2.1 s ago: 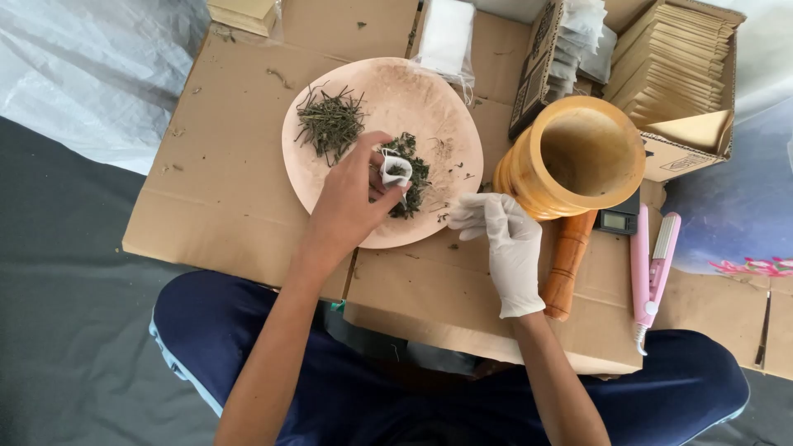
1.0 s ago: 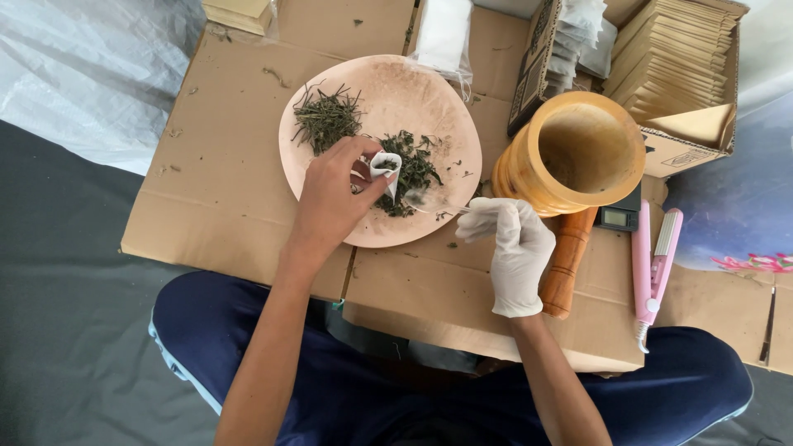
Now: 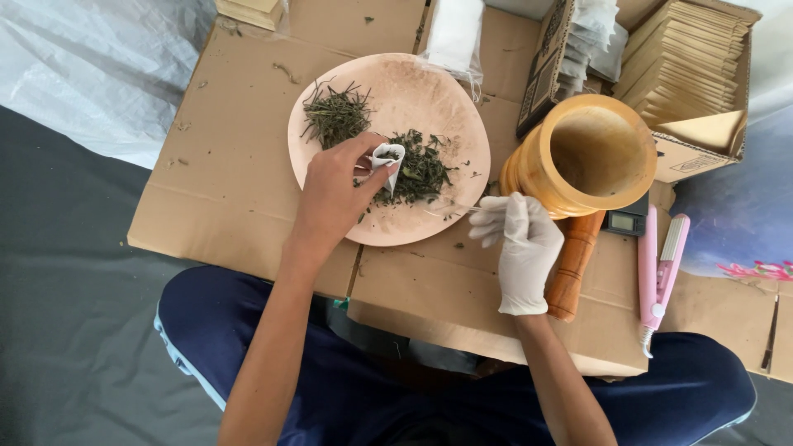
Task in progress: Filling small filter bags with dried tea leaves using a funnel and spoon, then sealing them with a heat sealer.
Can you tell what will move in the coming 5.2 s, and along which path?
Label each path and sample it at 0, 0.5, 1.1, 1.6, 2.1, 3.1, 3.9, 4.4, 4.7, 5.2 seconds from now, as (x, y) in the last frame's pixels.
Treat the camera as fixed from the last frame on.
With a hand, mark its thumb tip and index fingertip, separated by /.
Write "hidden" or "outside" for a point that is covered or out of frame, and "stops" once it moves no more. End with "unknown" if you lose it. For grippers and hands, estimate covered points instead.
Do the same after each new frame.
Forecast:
white tea filter bag: (388, 161) (397, 165) (403, 166) (388, 155) (407, 167) (411, 170) (383, 151) (393, 148) (394, 149) (407, 162)
clear plastic spoon: (451, 208) (469, 200) (434, 197) (447, 189) (462, 170) (443, 182) (440, 205) (434, 211) (434, 213) (440, 201)
left hand: (397, 169)/(392, 150) (403, 174)/(401, 153) (410, 174)/(406, 153) (398, 163)/(386, 141) (411, 187)/(405, 152) (416, 186)/(407, 152) (391, 169)/(376, 139) (402, 155)/(392, 135) (401, 156)/(393, 133) (412, 166)/(410, 145)
right hand: (520, 195)/(488, 206) (512, 200)/(490, 205) (479, 198)/(462, 197) (510, 193)/(485, 193) (518, 191)/(494, 184) (472, 220)/(470, 205) (498, 201)/(475, 208) (486, 193)/(469, 209) (488, 192)/(469, 208) (489, 186)/(469, 195)

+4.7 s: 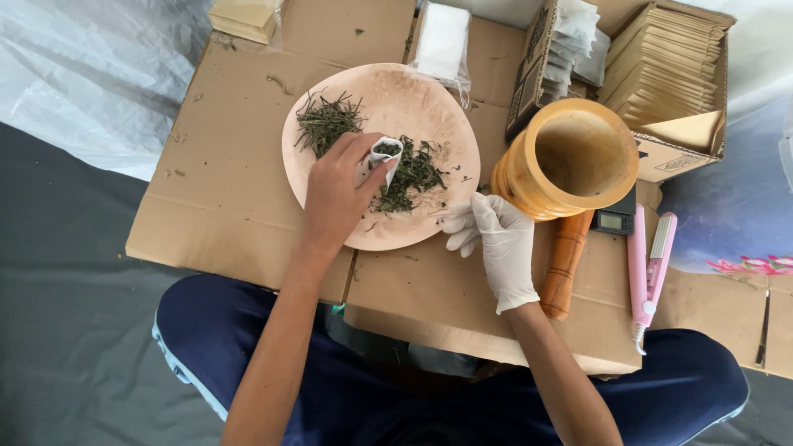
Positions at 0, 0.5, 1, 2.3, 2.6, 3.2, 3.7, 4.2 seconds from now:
white tea filter bag: (387, 155) (400, 167) (389, 161) (393, 169) (401, 173) (402, 171) (404, 178) (397, 185)
clear plastic spoon: (428, 217) (435, 206) (445, 207) (462, 184) (465, 184) (453, 176) (438, 184) (392, 190)
left hand: (394, 161)/(386, 140) (405, 171)/(403, 151) (399, 164)/(392, 145) (401, 181)/(387, 156) (405, 190)/(400, 162) (405, 188)/(400, 160) (403, 191)/(396, 166) (399, 204)/(398, 172)
right hand: (480, 195)/(462, 211) (480, 189)/(462, 198) (499, 191)/(471, 202) (516, 200)/(486, 196) (523, 206)/(491, 199) (475, 222)/(468, 204) (463, 204)/(462, 200) (444, 217)/(431, 193)

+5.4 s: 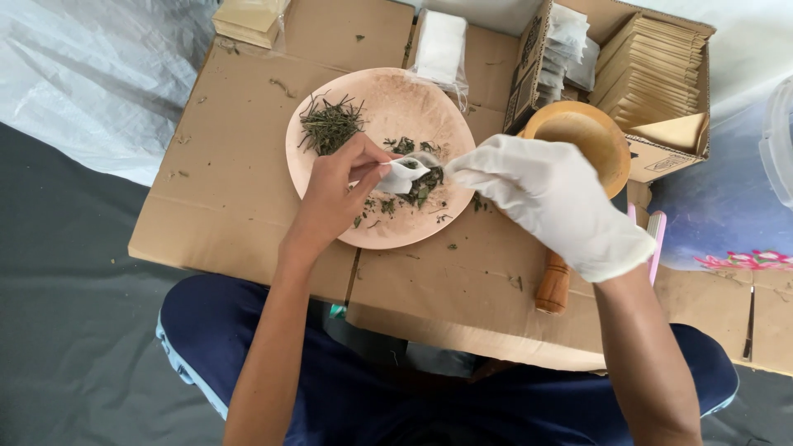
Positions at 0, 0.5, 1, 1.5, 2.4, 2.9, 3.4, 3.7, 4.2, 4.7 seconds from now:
white tea filter bag: (400, 176) (402, 175) (389, 161) (392, 168) (405, 188) (405, 183) (401, 182) (404, 186) (418, 182) (416, 183)
clear plastic spoon: (436, 165) (440, 162) (437, 171) (435, 223) stops
left hand: (389, 173)/(384, 170) (389, 169)/(382, 167) (370, 149)/(365, 145) (378, 154)/(372, 152) (409, 183)/(404, 156) (410, 184)/(415, 170) (395, 157)/(407, 161) (409, 159)/(421, 160) (402, 156)/(411, 160) (422, 178)/(414, 172)
right hand: (464, 185)/(457, 170) (471, 183)/(461, 171) (434, 195)/(428, 182) (425, 209)/(423, 159) (406, 182)/(405, 159) (416, 187)/(421, 176) (418, 187)/(413, 171) (407, 190)/(407, 187) (420, 172)/(418, 162) (428, 164)/(434, 144)

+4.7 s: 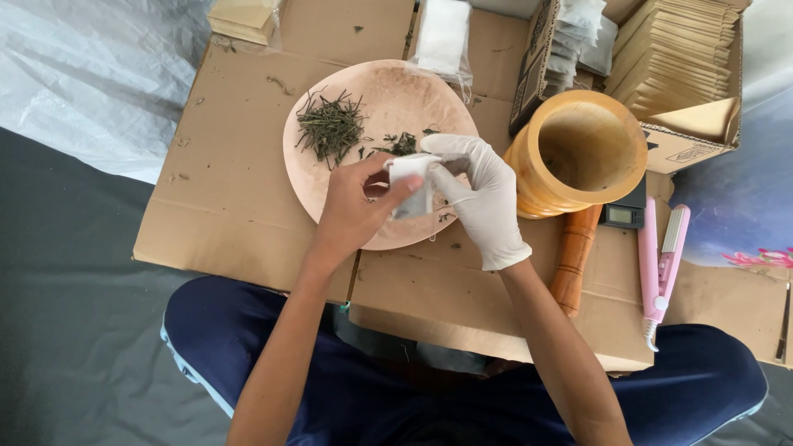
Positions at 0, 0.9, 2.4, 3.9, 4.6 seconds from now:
white tea filter bag: (413, 186) (410, 194) (406, 193) (412, 197) (446, 214)
left hand: (418, 180)/(410, 173) (413, 182)/(406, 173) (393, 162)/(391, 159) (428, 195)/(413, 190) (441, 206)/(430, 205)
right hand: (425, 165)/(430, 143) (418, 175)/(420, 160) (418, 177)/(427, 160) (422, 177)/(431, 162) (456, 208)/(476, 164)

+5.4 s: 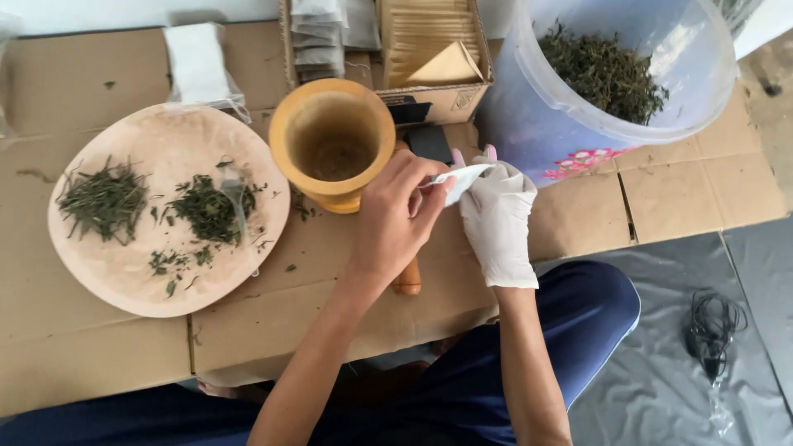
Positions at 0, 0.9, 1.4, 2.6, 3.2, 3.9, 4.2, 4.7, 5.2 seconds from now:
white tea filter bag: (460, 182) (486, 140) (478, 131) (462, 131) (457, 130) (455, 135) (454, 133) (451, 135) (472, 129)
left hand: (447, 180)/(449, 176) (470, 135)/(470, 138) (461, 151)/(462, 104) (451, 167)/(452, 126) (453, 173)/(450, 133) (462, 175)/(456, 147) (461, 175)/(458, 141) (450, 173)/(459, 144) (472, 174)/(491, 139)
right hand: (459, 180)/(457, 180) (500, 160)/(490, 143) (482, 145)/(484, 132) (476, 161)/(474, 145) (476, 157)/(471, 141) (481, 139)/(482, 119) (478, 128)/(476, 114) (476, 128)/(469, 114) (520, 139)/(503, 115)

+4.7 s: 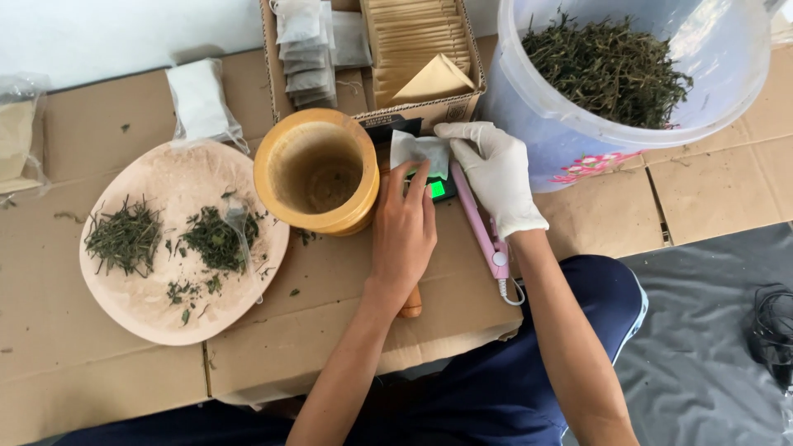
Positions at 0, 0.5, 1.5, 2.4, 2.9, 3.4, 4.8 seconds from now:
white tea filter bag: (419, 155) (423, 152) (423, 152) (423, 152) (423, 152) (423, 152) (413, 203)
left hand: (425, 191)/(431, 161) (432, 195)/(443, 159) (408, 206)/(410, 144) (410, 205)/(412, 144) (412, 206)/(413, 145) (414, 205)/(415, 145) (362, 249)/(343, 195)
right hand: (449, 142)/(439, 130) (484, 152)/(461, 132) (494, 167)/(449, 126) (490, 165)/(449, 129) (487, 165)/(447, 131) (475, 164)/(442, 132) (450, 190)/(450, 181)

